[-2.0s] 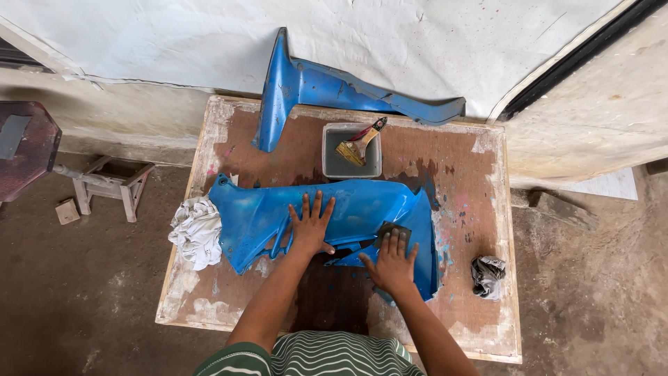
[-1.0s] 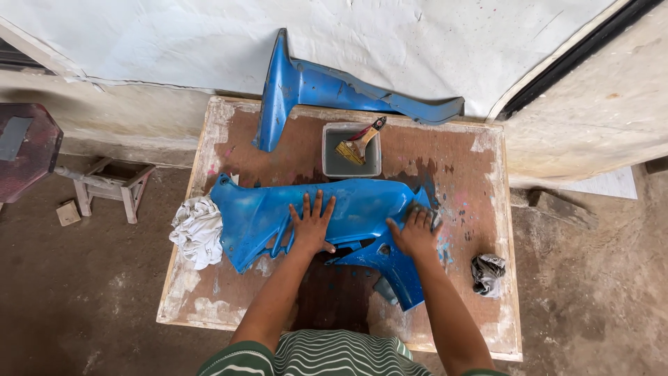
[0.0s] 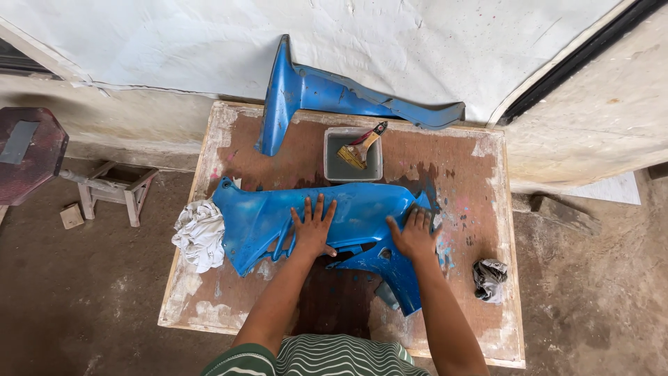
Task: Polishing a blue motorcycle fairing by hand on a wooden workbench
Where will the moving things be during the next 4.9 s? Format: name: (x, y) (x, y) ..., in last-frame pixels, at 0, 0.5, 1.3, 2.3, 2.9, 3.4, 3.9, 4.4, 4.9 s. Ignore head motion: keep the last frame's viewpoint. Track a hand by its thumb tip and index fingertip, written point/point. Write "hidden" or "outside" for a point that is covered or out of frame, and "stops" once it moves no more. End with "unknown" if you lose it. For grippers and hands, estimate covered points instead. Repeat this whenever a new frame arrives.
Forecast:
dark sandpaper piece: (419, 218) (428, 212) (422, 209) (415, 224) (421, 210) (393, 236) (405, 226) (419, 214) (393, 238)
right hand: (388, 216)/(414, 211) (395, 204)/(423, 204) (394, 201)/(420, 201) (383, 224)/(408, 218) (395, 201)/(419, 202) (361, 244)/(391, 230) (369, 234)/(399, 224) (389, 205)/(416, 205) (360, 246)/(388, 233)

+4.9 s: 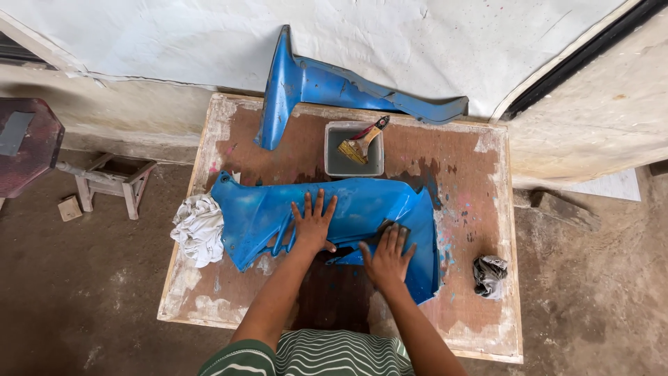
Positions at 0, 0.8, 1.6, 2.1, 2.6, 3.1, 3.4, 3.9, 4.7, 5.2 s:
dark sandpaper piece: (394, 234) (403, 230) (407, 228) (411, 224) (423, 208) (404, 235) (427, 207) (403, 232) (407, 227) (402, 230)
right hand: (360, 243)/(389, 229) (369, 235)/(398, 224) (374, 235)/(401, 221) (376, 227)/(405, 219) (395, 200)/(420, 200) (371, 239)/(398, 229) (396, 196)/(422, 195) (369, 236)/(397, 224) (374, 228)/(401, 217) (369, 233)/(396, 223)

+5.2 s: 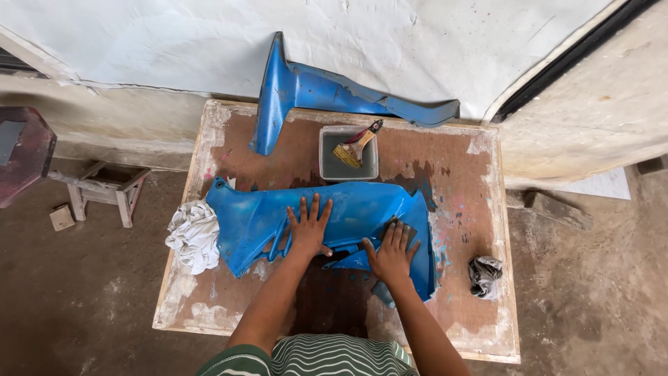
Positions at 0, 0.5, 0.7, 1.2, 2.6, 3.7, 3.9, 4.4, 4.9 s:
dark sandpaper piece: (398, 232) (416, 209) (396, 228) (408, 214) (402, 223) (415, 208) (403, 222) (412, 207) (418, 206)
right hand: (365, 235)/(392, 225) (387, 202)/(413, 200) (364, 230)/(391, 221) (375, 213)/(404, 207) (368, 226)/(394, 218) (385, 204)/(413, 200) (370, 226)/(395, 217) (383, 201)/(410, 199) (393, 197)/(417, 198)

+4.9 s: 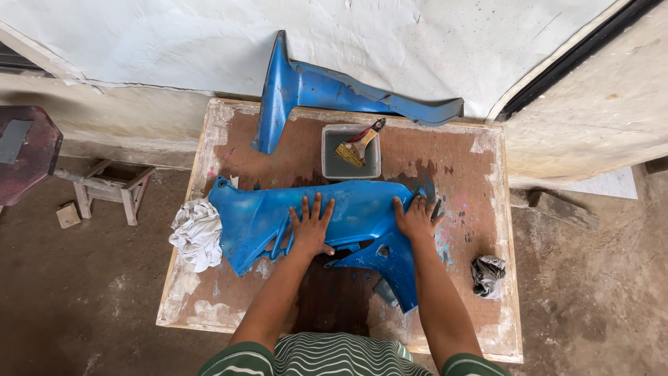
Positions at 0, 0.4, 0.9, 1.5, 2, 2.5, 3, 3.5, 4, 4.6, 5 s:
dark sandpaper piece: (421, 206) (408, 220) (415, 213) (422, 205) (414, 207) (400, 215) (404, 212) (426, 201) (418, 221) (414, 236) (425, 204)
right hand: (395, 196)/(419, 197) (376, 222)/(400, 215) (386, 210)/(414, 206) (389, 203)/(415, 200) (385, 202)/(412, 200) (367, 220)/(395, 208) (366, 214)/(399, 204) (396, 193)/(420, 194) (385, 221)/(411, 216) (379, 242)/(404, 232) (391, 199)/(418, 195)

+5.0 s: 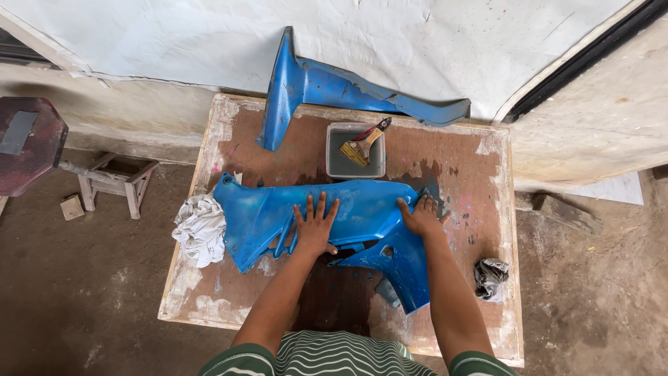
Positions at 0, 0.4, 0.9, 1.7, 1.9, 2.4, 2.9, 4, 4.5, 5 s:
dark sandpaper piece: (429, 204) (416, 245) (429, 206) (427, 207) (426, 207) (405, 232) (414, 222) (390, 238) (413, 221) (418, 213)
right hand: (395, 198)/(423, 194) (379, 252)/(406, 241) (394, 203)/(423, 197) (397, 200)/(422, 199) (396, 203)/(421, 200) (374, 236)/(396, 226) (379, 230)/(406, 218) (349, 253)/(382, 237) (377, 227)/(406, 217) (387, 212)/(412, 208)

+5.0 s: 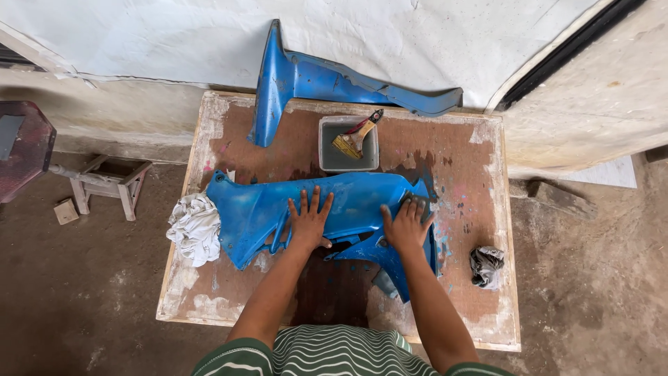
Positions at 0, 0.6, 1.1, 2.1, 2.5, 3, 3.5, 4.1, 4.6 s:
dark sandpaper piece: (413, 206) (379, 238) (378, 238) (378, 238) (380, 242) (368, 163) (343, 158) stops
right hand: (382, 206)/(407, 201) (357, 248)/(379, 228) (392, 190)/(418, 190) (388, 187)/(412, 186) (372, 259)/(375, 232) (372, 169)/(376, 157) (337, 163)/(342, 164) (334, 166)/(336, 164) (337, 166)/(342, 167)

